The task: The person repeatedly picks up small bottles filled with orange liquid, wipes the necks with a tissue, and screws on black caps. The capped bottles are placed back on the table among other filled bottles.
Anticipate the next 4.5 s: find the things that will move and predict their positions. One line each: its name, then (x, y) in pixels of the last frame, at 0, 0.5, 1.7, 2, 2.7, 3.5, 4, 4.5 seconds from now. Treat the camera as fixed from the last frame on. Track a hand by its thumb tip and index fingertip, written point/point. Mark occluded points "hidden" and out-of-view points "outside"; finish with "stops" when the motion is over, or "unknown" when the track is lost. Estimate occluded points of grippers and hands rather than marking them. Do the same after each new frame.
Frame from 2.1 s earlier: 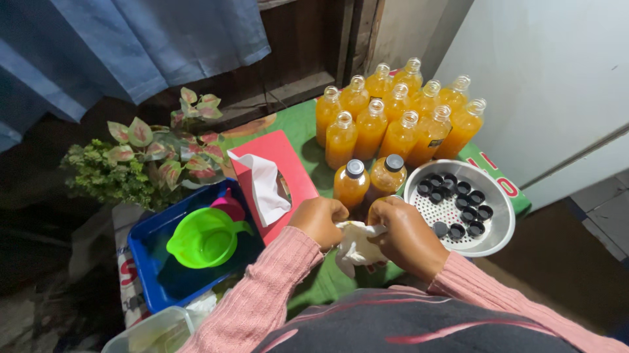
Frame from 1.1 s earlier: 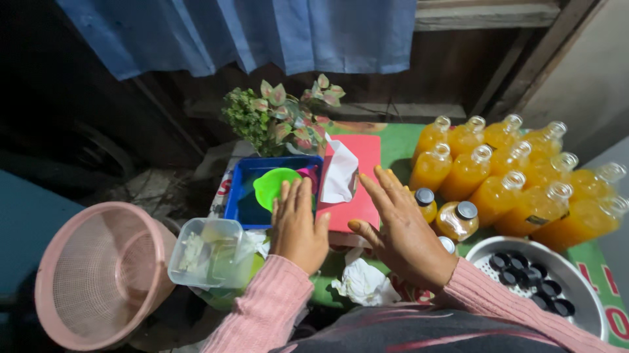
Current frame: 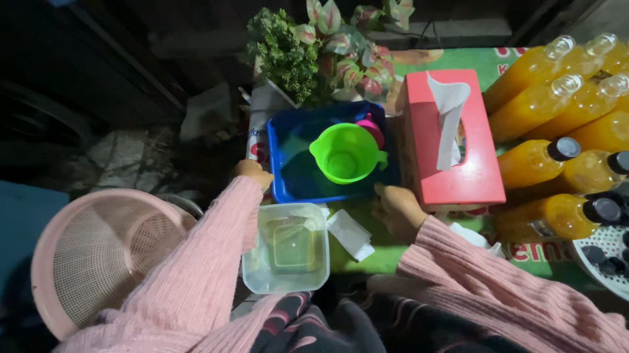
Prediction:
blue plastic tray: (329, 154) (318, 158) (300, 159) stops
pink tissue box: (450, 139) (450, 139) (457, 137) (456, 137) (423, 136) (419, 129) stops
clear plastic container: (286, 247) (286, 247) (286, 247) (286, 247) (286, 247) (286, 247) (318, 250) (345, 257)
left hand: (268, 178)/(258, 173) (262, 180)/(260, 171) (411, 133)/(399, 146) (433, 137)/(405, 148) (408, 158)/(402, 165) (347, 197)/(340, 194) (373, 263)/(360, 254) (399, 246)/(399, 225)
right hand: (376, 186)/(376, 191) (375, 183)/(376, 194) (497, 197)/(483, 202) (498, 174)/(482, 176) (461, 177)/(445, 171) (362, 262)/(352, 247) (373, 261)/(373, 229) (405, 247)/(403, 227)

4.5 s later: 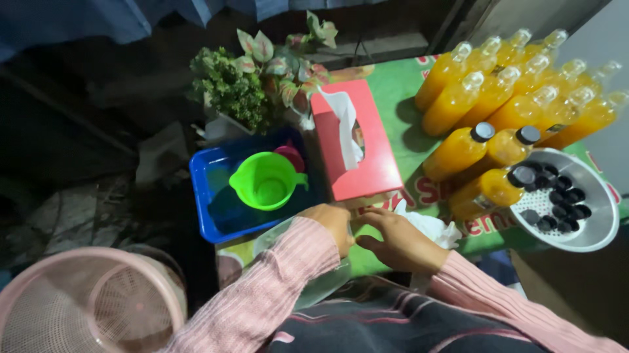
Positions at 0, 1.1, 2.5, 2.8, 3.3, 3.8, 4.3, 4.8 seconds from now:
clear plastic container: (300, 263) (281, 238) stops
capped orange juice bottle: (458, 152) (466, 138) (390, 123) (398, 114) (418, 105) (401, 110) stops
capped orange juice bottle: (505, 149) (493, 142) (438, 145) (423, 146) (428, 140) (428, 135) (428, 131) (429, 136)
capped orange juice bottle: (489, 192) (489, 192) (489, 192) (489, 192) (489, 192) (489, 192) (490, 178) (457, 167)
left hand: (354, 241)/(352, 222) (490, 131)/(492, 116) (418, 101)/(417, 91) (432, 93)/(427, 73) (471, 92)/(466, 72) (486, 118)/(485, 104) (466, 121)/(462, 111) (454, 136)/(453, 125)
right hand: (362, 241)/(358, 222) (535, 140)/(535, 110) (471, 137)/(470, 112) (452, 140)/(449, 118) (450, 131)/(448, 110) (521, 170)/(509, 145) (502, 177)/(500, 160) (458, 167)/(460, 150)

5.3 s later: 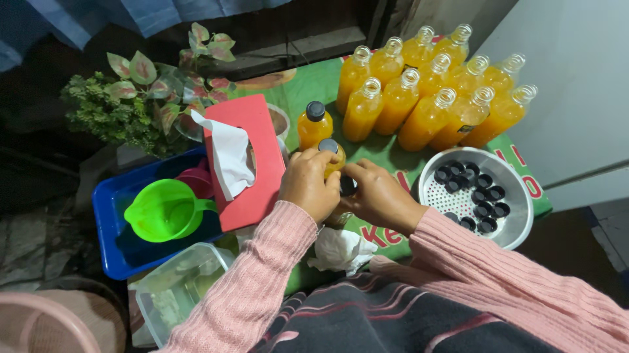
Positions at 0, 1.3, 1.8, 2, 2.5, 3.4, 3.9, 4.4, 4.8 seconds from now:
capped orange juice bottle: (343, 195) (357, 189) stops
orange juice bottle: (426, 121) (426, 121) (426, 121) (426, 121) (426, 121) (428, 128) (463, 92) (462, 89) (468, 86)
left hand: (335, 175)/(334, 161) (505, 103)/(481, 54) (533, 56)/outside (532, 54)/outside (488, 59)/(466, 5) (449, 122)/(439, 95) (521, 122)/(480, 20) (534, 106)/(502, 38) (557, 105)/(526, 33)
right hand: (341, 199)/(342, 175) (517, 99)/(550, 48) (543, 57)/outside (541, 55)/outside (506, 69)/(545, 23) (447, 112)/(455, 93) (522, 45)/(534, 20) (596, 31)/(574, 19) (469, 190)/(470, 182)

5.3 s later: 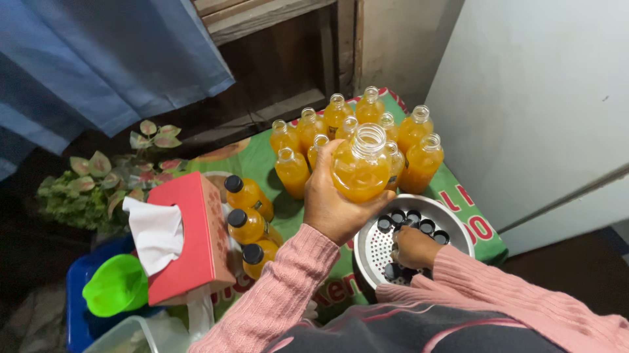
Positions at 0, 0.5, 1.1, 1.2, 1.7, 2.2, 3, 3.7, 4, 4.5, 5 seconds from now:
orange juice bottle: (362, 167) (371, 190) (356, 202) (352, 202) (341, 200) (340, 201) (341, 201) (352, 172) (349, 177) (356, 179) (358, 178)
black bottle cap: hidden (437, 151) (367, 172) (361, 173) (343, 171) (338, 177) (344, 175) (351, 129) (333, 137) (337, 141) (337, 142)
left hand: (393, 196)/(348, 142) (405, 214)/(357, 161) (387, 238)/(346, 173) (383, 239)/(341, 174) (367, 235)/(329, 171) (364, 237)/(329, 174) (361, 236)/(327, 172) (297, 163)/(350, 172) (310, 169)/(345, 172) (315, 169)/(350, 176) (319, 166)/(355, 178)
right hand: (391, 256)/(396, 244) (431, 156)/(434, 140) (383, 155)/(367, 152) (375, 160)/(360, 156) (331, 194)/(334, 152) (340, 195)/(324, 160) (313, 201)/(344, 160) (318, 159)/(337, 108) (311, 168)/(332, 115) (332, 164)/(312, 124) (355, 158)/(306, 126)

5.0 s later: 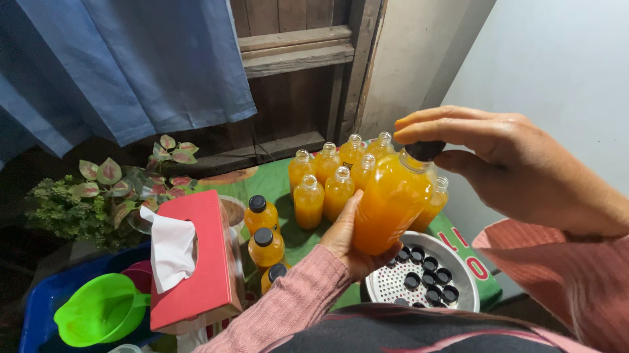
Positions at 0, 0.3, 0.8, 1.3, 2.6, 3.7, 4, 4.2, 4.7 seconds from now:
left hand: (357, 188)/(385, 203) (357, 188)/(385, 203) (356, 190)/(380, 202) (350, 186)/(373, 195) (348, 181)/(374, 191) (352, 187)/(375, 200) (351, 189)/(375, 201) stops
right hand: (436, 164)/(400, 133) (437, 164)/(401, 136) (427, 172)/(407, 143) (408, 161)/(432, 142) (421, 162)/(427, 133) (422, 167)/(415, 140) (434, 160)/(411, 134) (428, 164)/(408, 129) (426, 172)/(408, 144)

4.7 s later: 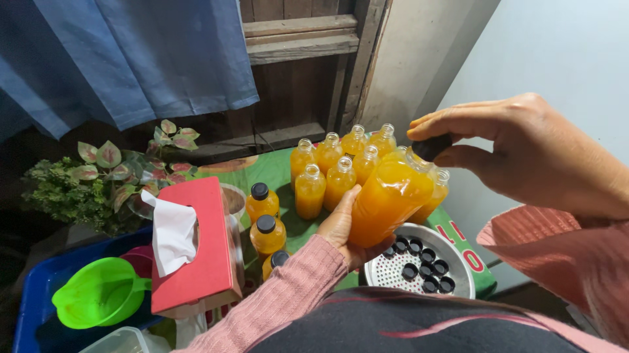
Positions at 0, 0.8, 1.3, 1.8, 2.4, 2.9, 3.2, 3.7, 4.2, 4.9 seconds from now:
orange juice bottle: (390, 198) (389, 193) (389, 193) (385, 199) (331, 222) (315, 233) (315, 223) (300, 241) stops
black bottle cap: (431, 147) (420, 148) (421, 142) (421, 155) (338, 189) (307, 215) (305, 219) (302, 226) stops
left hand: (357, 184)/(379, 197) (353, 177)/(378, 189) (355, 178)/(380, 191) (346, 188)/(367, 196) (292, 190)/(284, 181) (289, 218)/(274, 193) (297, 217)/(280, 191) (364, 205)/(347, 162) (431, 209)/(420, 168) (417, 296)/(416, 285)
right hand: (436, 163)/(419, 134) (418, 121)/(437, 139) (415, 163)/(405, 122) (393, 177)/(394, 147) (326, 210)/(324, 189) (301, 227)/(299, 213) (300, 226)/(294, 211) (410, 179)/(439, 134) (478, 191)/(509, 151) (451, 268)/(447, 261)

